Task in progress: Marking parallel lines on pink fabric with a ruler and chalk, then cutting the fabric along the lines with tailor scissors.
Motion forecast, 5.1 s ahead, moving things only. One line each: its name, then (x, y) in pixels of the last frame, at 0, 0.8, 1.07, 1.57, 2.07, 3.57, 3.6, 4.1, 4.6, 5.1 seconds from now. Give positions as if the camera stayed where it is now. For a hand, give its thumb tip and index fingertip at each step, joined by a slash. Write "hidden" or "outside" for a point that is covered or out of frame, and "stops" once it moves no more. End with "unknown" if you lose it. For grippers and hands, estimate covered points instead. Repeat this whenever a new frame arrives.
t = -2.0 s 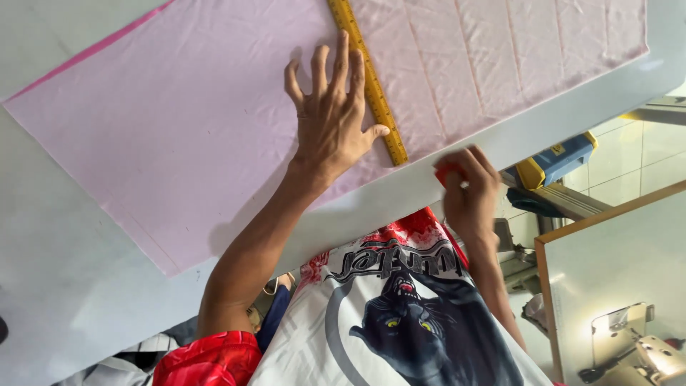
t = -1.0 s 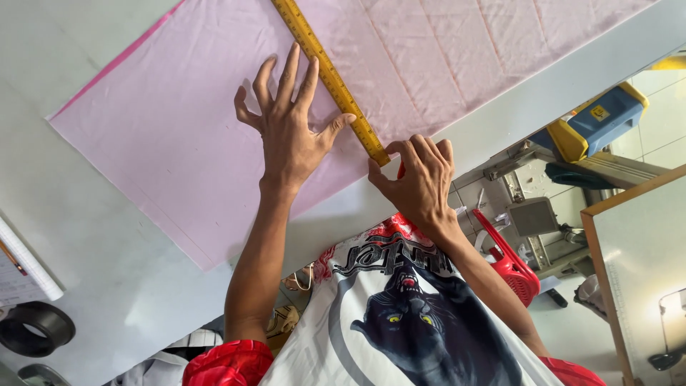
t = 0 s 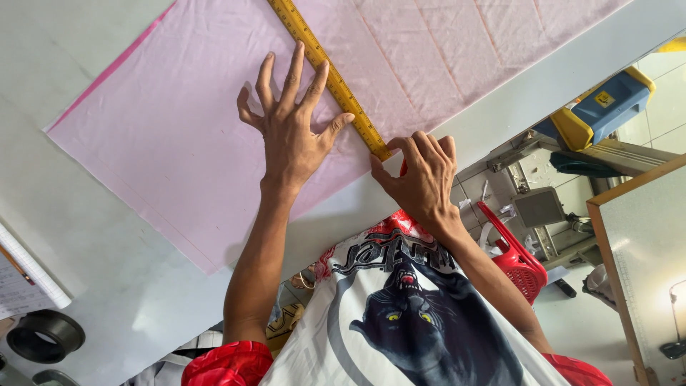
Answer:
yellow ruler: (328, 73) (329, 74) (329, 73) (330, 73) (329, 73) (329, 73) (330, 74) (334, 77) (325, 87) (292, 108)
orange tailor's chalk: (404, 167) (406, 168) (408, 170) (407, 172) (407, 170) (304, 13) (302, 9) (446, 164) (418, 171) (392, 178)
left hand: (354, 116)/(327, 63) (353, 117)/(314, 59) (362, 129)/(314, 60) (363, 134)/(315, 58) (365, 134)/(313, 59) (359, 135)/(311, 59) (360, 135)/(311, 60) (364, 136)/(316, 57) (315, 137)/(264, 89) (316, 141)/(280, 94)

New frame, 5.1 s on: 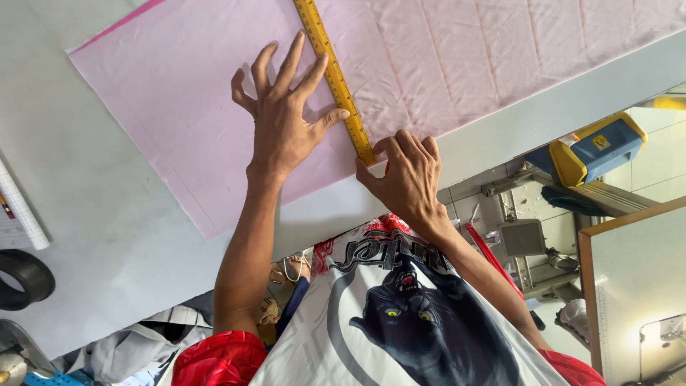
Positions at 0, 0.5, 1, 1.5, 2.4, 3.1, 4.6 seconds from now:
yellow ruler: (333, 75) (334, 69) (336, 71) (337, 69) (336, 70) (328, 64) (334, 91)
orange tailor's chalk: (419, 163) (393, 166) (393, 167) (395, 168) hidden outside (392, 155)
left hand: (350, 114)/(325, 58) (352, 119)/(331, 64) (358, 124)/(331, 61) (360, 130)/(333, 59) (359, 131)/(331, 60) (356, 135)/(328, 62) (339, 130)/(299, 73)
right hand: (361, 159)/(376, 154) (364, 156)/(381, 150) (365, 157)/(382, 150) (367, 155)/(383, 152) (364, 158)/(383, 154) outside (356, 162)/(381, 149)

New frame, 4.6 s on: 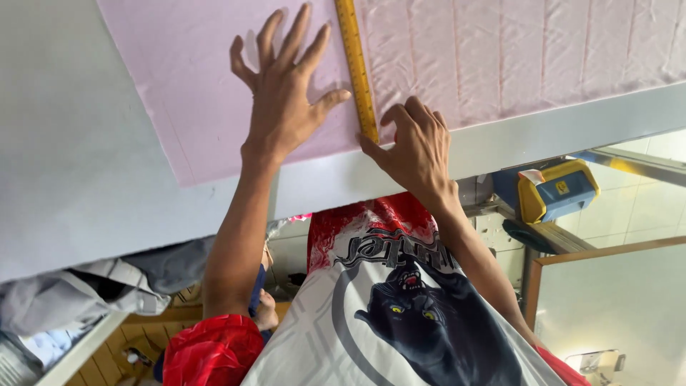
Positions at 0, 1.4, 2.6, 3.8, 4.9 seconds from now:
yellow ruler: (355, 59) (310, 44) (315, 48) (313, 49) (307, 32)
orange tailor's chalk: (396, 136) hidden hidden hidden outside
left hand: (350, 100)/(326, 29) (325, 92)/(305, 27) (326, 104)/(307, 26) (326, 118)/(309, 25) (323, 121)/(302, 24)
right hand: (360, 136)/(386, 128) (324, 138)/(343, 137) (326, 142)/(344, 142) (332, 134)/(344, 142) outside

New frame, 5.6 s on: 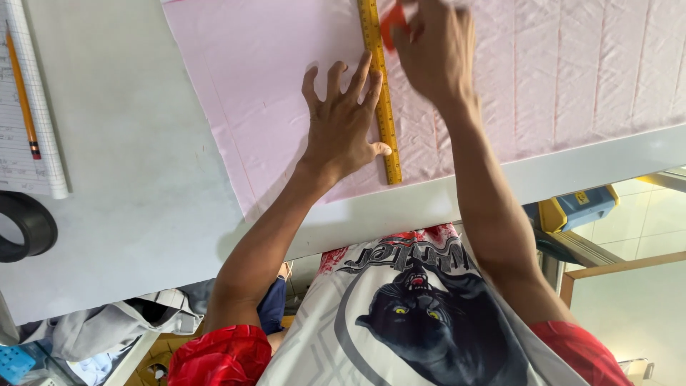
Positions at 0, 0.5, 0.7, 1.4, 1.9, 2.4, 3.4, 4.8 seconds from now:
yellow ruler: (379, 81) (380, 88) (358, 93) (352, 95) (341, 103) stops
orange tailor's chalk: (393, 26) (439, 189) (408, 183) (394, 192) (384, 199) (396, 201) (392, 183) (363, 33)
left hand: (387, 154)/(376, 73) (386, 159)/(379, 73) (369, 161)/(355, 79) (358, 149)/(355, 84) (352, 155)/(334, 84) (353, 154)/(337, 82) (351, 155)/(337, 82) (347, 154)/(333, 84)
right hand: (403, 19)/(394, 29) (440, 184)/(435, 195) (381, 179)/(399, 172) (353, 183)/(371, 173) (361, 187)/(370, 180) (387, 195)/(372, 183) (369, 186)/(363, 181) (369, 25)/(382, 46)

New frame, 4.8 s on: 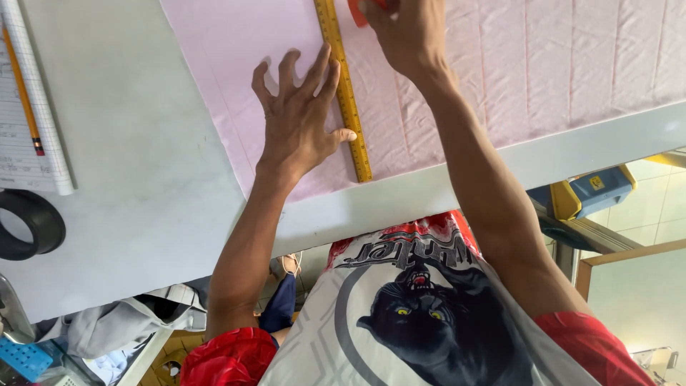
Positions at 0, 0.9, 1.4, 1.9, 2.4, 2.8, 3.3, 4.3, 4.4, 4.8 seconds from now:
yellow ruler: (343, 84) (341, 86) (307, 102) (295, 105) (302, 107) stops
orange tailor's chalk: (362, 10) (370, 131) (397, 165) (373, 144) (371, 150) (365, 151) (360, 152) (356, 146) (361, 154) (353, 188)
left hand: (351, 139)/(333, 64) (353, 138)/(332, 66) (317, 155)/(298, 80) (316, 157)/(294, 81) (323, 166)/(297, 81) (324, 164)/(297, 80) (326, 161)/(297, 79) (325, 158)/(296, 80) (323, 156)/(295, 78) (320, 164)/(294, 78)
right hand: (369, 1)/(383, 22) (369, 127)/(366, 125) (401, 166)/(396, 147) (379, 147)/(374, 125) (376, 152)/(371, 131) (370, 154)/(366, 133) (366, 155)/(360, 134) (363, 148)/(356, 128) (370, 151)/(352, 136) (356, 181)/(334, 174)

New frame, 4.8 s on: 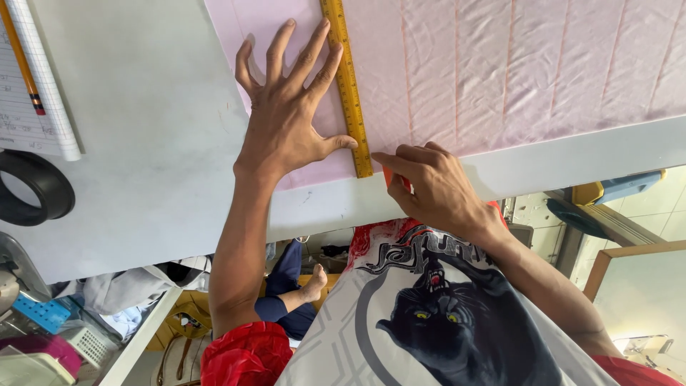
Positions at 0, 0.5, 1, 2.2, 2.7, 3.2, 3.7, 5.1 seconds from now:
yellow ruler: (346, 78) (347, 79) (346, 79) (343, 78) (344, 77) (292, 87) stops
orange tailor's chalk: (396, 178) (396, 188) (394, 189) hidden (377, 174) (397, 180) (378, 183) hidden
left hand: (357, 147)/(340, 44) (354, 148)/(339, 45) (354, 148)/(338, 44) (350, 151)/(335, 47) (353, 145)/(335, 43) (310, 154)/(282, 52) (314, 158)/(287, 61) (313, 156)/(288, 56)
right hand: (399, 171)/(374, 161) (400, 185)/(371, 163) (397, 183)/(367, 159) outside/(362, 7) (378, 167)/(369, 169) (404, 177)/(388, 167) (382, 180)/(366, 177) (351, 194)/(319, 168)

